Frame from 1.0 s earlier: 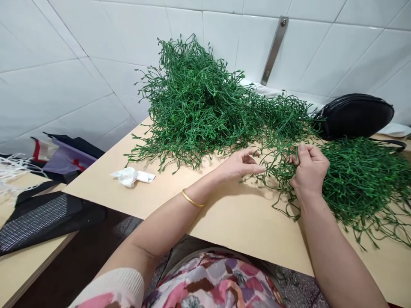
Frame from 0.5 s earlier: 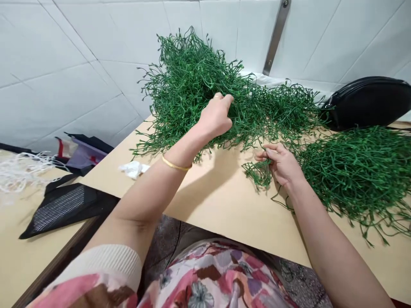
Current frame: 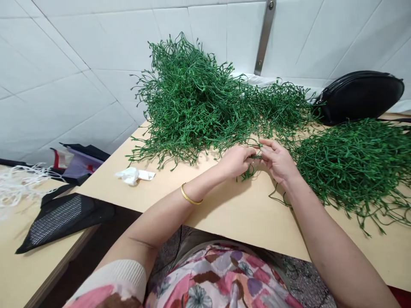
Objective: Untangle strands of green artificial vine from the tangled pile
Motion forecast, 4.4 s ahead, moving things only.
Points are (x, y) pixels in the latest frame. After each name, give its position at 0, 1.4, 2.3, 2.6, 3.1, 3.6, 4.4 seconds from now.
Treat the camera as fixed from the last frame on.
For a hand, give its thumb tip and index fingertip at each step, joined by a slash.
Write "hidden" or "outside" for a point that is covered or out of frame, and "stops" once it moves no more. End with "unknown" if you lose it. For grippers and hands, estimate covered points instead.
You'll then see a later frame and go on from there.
small bunch of green artificial vine strands: (250, 165) (245, 158) (252, 161) (252, 163) (250, 159) (249, 161) (242, 153)
left hand: (254, 160)/(258, 162) (254, 147)/(253, 148) (249, 153)/(262, 151) (252, 156)/(260, 154) (251, 152)/(255, 155) (250, 153)/(255, 159) (244, 148)/(249, 149)
right hand: (259, 148)/(261, 142) (268, 143)/(258, 148) (262, 153)/(257, 153) (260, 152)/(258, 156) (253, 154)/(256, 159) (256, 158)/(255, 162) (253, 161)/(257, 173)

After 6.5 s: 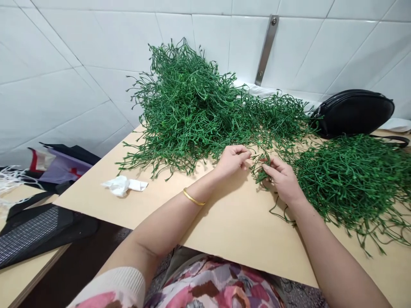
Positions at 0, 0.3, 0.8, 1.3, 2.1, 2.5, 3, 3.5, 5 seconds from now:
small bunch of green artificial vine strands: (261, 169) (259, 173) (259, 173) (256, 176) (255, 171) (265, 166) (261, 166) (254, 164) (244, 166)
left hand: (254, 155)/(253, 158) (238, 136)/(239, 142) (258, 155)/(253, 160) (256, 163)/(252, 167) (245, 159)/(246, 165) (258, 158)/(260, 160) (253, 159)/(250, 163) (246, 147)/(240, 148) (257, 158)/(249, 153)
right hand: (262, 166)/(260, 163) (267, 166)/(259, 163) (261, 167)/(258, 168) (264, 168)/(258, 166) (265, 163)/(263, 164) (270, 159)/(271, 157) (270, 161)/(272, 158) (267, 164)/(266, 165) (254, 169)/(256, 170)

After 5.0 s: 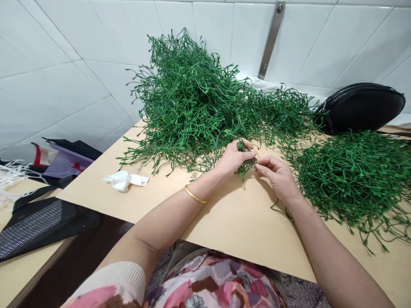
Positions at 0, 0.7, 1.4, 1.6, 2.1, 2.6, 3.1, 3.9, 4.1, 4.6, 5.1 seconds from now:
small bunch of green artificial vine strands: (246, 162) (248, 161) (249, 160) (244, 164) (246, 157) (250, 161) (252, 165) (257, 166) (247, 165) (248, 162) (255, 168)
left hand: (259, 154)/(251, 148) (257, 157)/(254, 149) (259, 164)/(254, 165) (261, 160)/(255, 161) (253, 153)/(250, 153) (258, 151)/(257, 147) (258, 150)/(259, 151) (262, 163)/(256, 165) (254, 155)/(250, 158) (252, 152)/(249, 156) (261, 157)/(257, 160)
right hand: (256, 166)/(258, 166) (258, 164)/(257, 165) (262, 162)/(264, 169) (263, 161)/(265, 169) (271, 157)/(275, 162) (272, 154)/(270, 159) (267, 160)/(271, 161) (272, 158)/(272, 159) (261, 162)/(261, 168) (275, 156)/(274, 165) (259, 163)/(265, 166)

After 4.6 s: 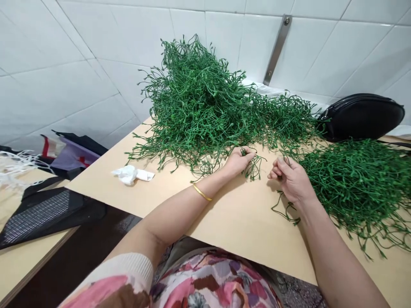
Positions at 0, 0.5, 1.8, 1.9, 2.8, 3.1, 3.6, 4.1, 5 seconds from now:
small bunch of green artificial vine strands: (251, 163) (258, 169) (259, 168) (259, 168) (258, 166) (262, 168) (257, 167) (257, 166) (251, 156)
left hand: (255, 154)/(252, 158) (263, 158)/(259, 161) (261, 157)/(258, 160) (261, 157)/(258, 159) (262, 158)/(257, 161) stops
right hand: (277, 158)/(276, 166) (262, 164)/(267, 168) (262, 162)/(266, 167) (260, 163)/(265, 169) (259, 166)/(260, 165) (265, 162)/(265, 167) (259, 168)/(260, 172) (264, 167)/(264, 170) (261, 169)/(264, 176)

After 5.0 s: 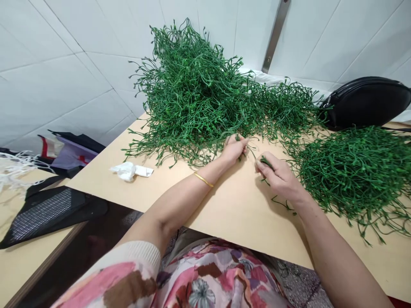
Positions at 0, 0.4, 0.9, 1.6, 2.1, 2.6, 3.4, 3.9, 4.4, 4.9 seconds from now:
small bunch of green artificial vine strands: (248, 149) (250, 157) (241, 146) (245, 151) (245, 151) (250, 153) (259, 153) (255, 157) (251, 156) (260, 163)
right hand: (259, 161)/(262, 168) (258, 159)/(259, 155) (253, 166)/(260, 175) (241, 198)/(240, 182) (284, 174)/(284, 168) (261, 152)/(258, 153) (268, 156)/(268, 157) (270, 155)/(265, 156) (265, 158)/(260, 160) (268, 149)/(258, 161)

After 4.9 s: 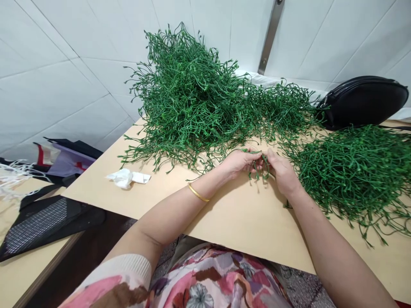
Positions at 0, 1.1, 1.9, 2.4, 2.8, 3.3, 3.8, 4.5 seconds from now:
small bunch of green artificial vine strands: (259, 166) (250, 160) (254, 167) (251, 158) (251, 162) (253, 162) (254, 162) (254, 165)
left hand: (263, 155)/(259, 157) (253, 147)/(248, 155) (257, 151)/(253, 160) (258, 149)/(251, 156) (254, 145)/(249, 155) (255, 146)/(252, 154) (257, 149)/(256, 156) (259, 154)/(256, 161)
right hand: (267, 152)/(257, 164) (258, 161)/(258, 172) (257, 159)/(260, 170) (254, 179)/(266, 195) (253, 158)/(258, 163) (253, 153)/(256, 157) (255, 154)/(254, 157) (257, 168)/(263, 180)

